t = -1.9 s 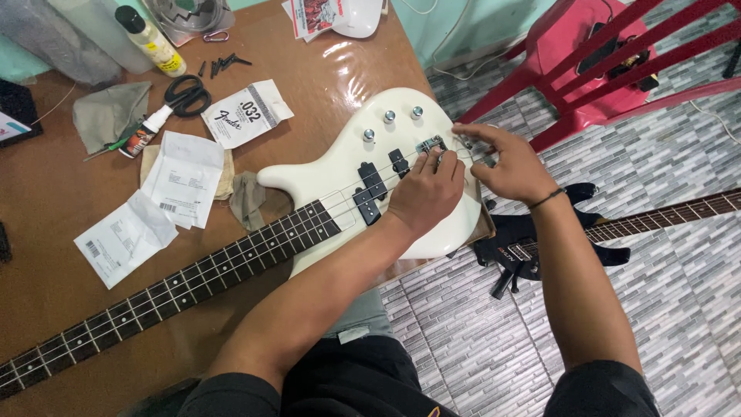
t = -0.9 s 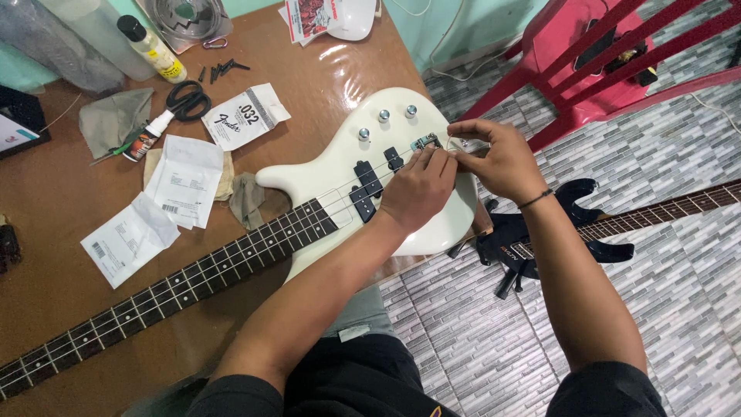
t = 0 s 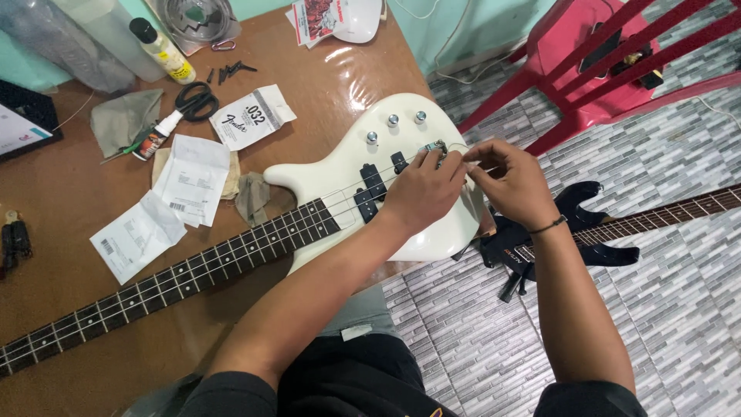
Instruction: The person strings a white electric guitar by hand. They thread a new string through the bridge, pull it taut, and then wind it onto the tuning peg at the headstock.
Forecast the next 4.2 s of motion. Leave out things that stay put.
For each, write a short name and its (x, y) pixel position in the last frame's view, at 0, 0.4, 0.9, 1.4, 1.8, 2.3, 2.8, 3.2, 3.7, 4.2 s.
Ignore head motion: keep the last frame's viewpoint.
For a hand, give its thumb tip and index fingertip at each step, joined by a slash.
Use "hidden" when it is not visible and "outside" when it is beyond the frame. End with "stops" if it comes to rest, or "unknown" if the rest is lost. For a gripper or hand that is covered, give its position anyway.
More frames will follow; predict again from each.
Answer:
left hand: (458, 173)/(457, 168) (453, 171)/(445, 176) (458, 178)/(443, 177) (447, 179)/(444, 178) (455, 178)/(444, 173) (454, 176)/(451, 170) (457, 183)/(454, 175) stops
right hand: (468, 167)/(467, 156) (475, 168)/(460, 140) (461, 178)/(463, 169) (461, 171)/(459, 165) (468, 171)/(459, 160) (465, 172)/(462, 166) (465, 177)/(464, 171) (466, 157)/(466, 168) (450, 149)/(457, 152) (445, 160)/(457, 158)

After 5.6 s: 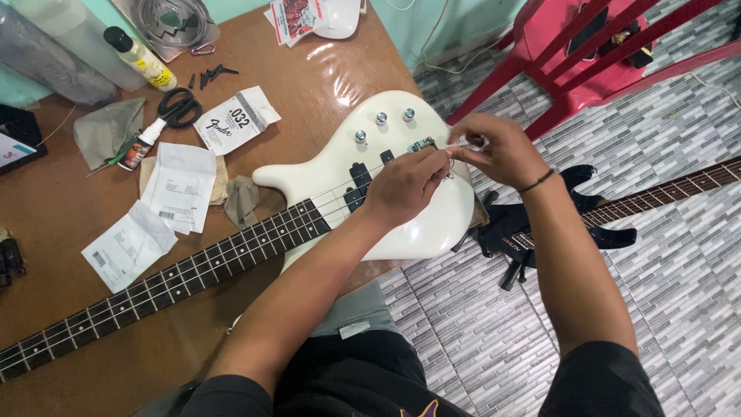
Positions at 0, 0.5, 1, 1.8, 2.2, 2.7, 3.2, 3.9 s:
metal guitar string: (452, 151) (453, 160) (457, 166) (450, 163) (452, 162) (458, 170) (454, 172) (452, 155)
right hand: (443, 152)/(449, 142) (453, 157)/(459, 155) (462, 159)/(474, 176) (454, 158)/(461, 160) (449, 153)/(453, 161) (458, 171)/(455, 161) (459, 165)/(464, 176) (450, 154)/(455, 152)

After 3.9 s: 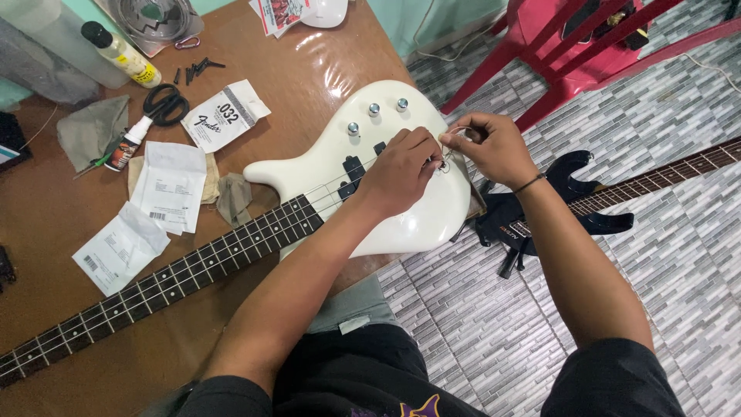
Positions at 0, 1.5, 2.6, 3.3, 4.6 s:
metal guitar string: (447, 144) (448, 158) (450, 156) (450, 159) (471, 175)
left hand: (435, 160)/(434, 165) (437, 161)/(437, 163) (452, 176)/(446, 165) (445, 167)/(439, 165) (448, 176)/(443, 174)
right hand: (444, 143)/(449, 140) (455, 157)/(456, 156) (454, 141)/(455, 150) (457, 159)/(448, 149) (469, 162)/(465, 160)

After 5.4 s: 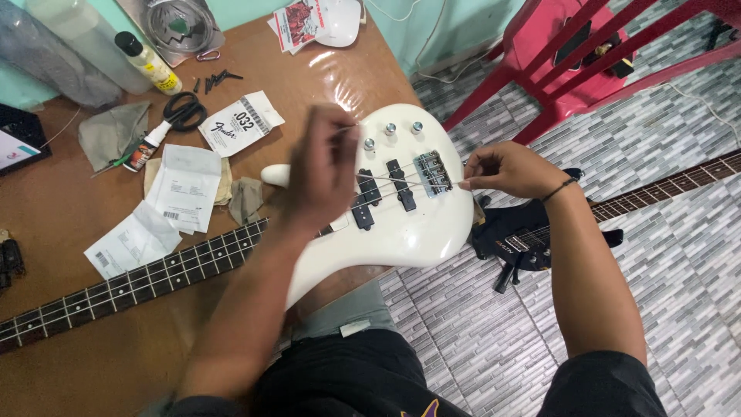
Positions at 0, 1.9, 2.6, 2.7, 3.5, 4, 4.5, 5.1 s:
metal guitar string: (411, 181) outside outside outside outside outside outside outside
left hand: (353, 130)/(353, 123) outside outside outside outside outside outside outside
right hand: (463, 185)/(463, 180) (44, 320)/(63, 318) outside outside outside outside outside outside

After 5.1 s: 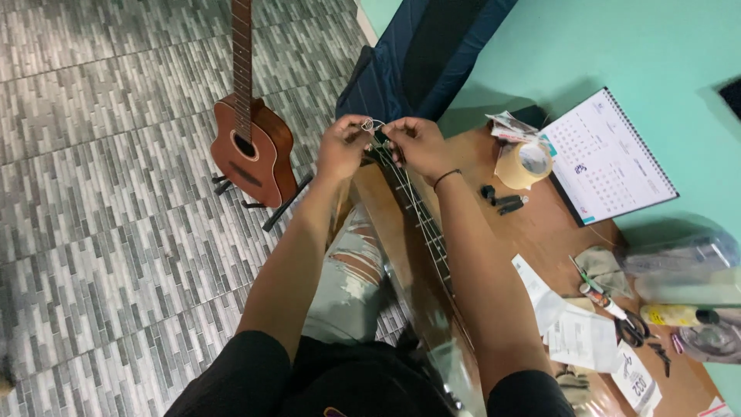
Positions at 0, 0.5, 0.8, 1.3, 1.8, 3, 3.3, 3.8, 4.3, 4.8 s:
metal guitar string: (379, 125) (378, 134) (374, 137) (349, 137) (372, 121) (363, 125) (362, 127) (361, 133) (364, 131) (368, 123)
left hand: (369, 131)/(368, 121) (358, 120)/(357, 144) (362, 130)/(363, 142) (334, 140)/(335, 145) (347, 133)/(341, 140) (359, 126)/(360, 117) (358, 126)/(359, 120) (358, 126)/(363, 124) (366, 141)/(357, 121) (362, 125)/(362, 112)
right hand: (388, 128)/(384, 131) (385, 130)/(384, 133) (383, 129)/(380, 134) (357, 129)/(360, 138) (372, 115)/(372, 125) (367, 118)/(367, 124) (365, 116)/(366, 123) (364, 122)/(361, 128) (365, 126)/(363, 130) (371, 133)/(374, 117)

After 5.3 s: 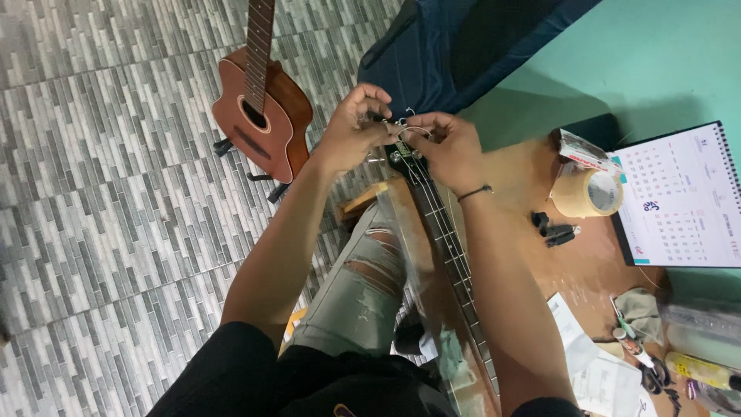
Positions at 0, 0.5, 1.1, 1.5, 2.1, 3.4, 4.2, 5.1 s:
left hand: (385, 130)/(389, 101) (385, 126)/(396, 114) (388, 115)/(392, 110) (385, 111)/(385, 105) (373, 113)/(381, 126) (368, 111)/(380, 119) stops
right hand: (404, 135)/(407, 120) (395, 140)/(399, 116) (399, 118)/(399, 117) (395, 106)/(392, 107) (405, 114)/(397, 108) (401, 116)/(387, 101) (400, 112)/(385, 102) (396, 111)/(385, 103)

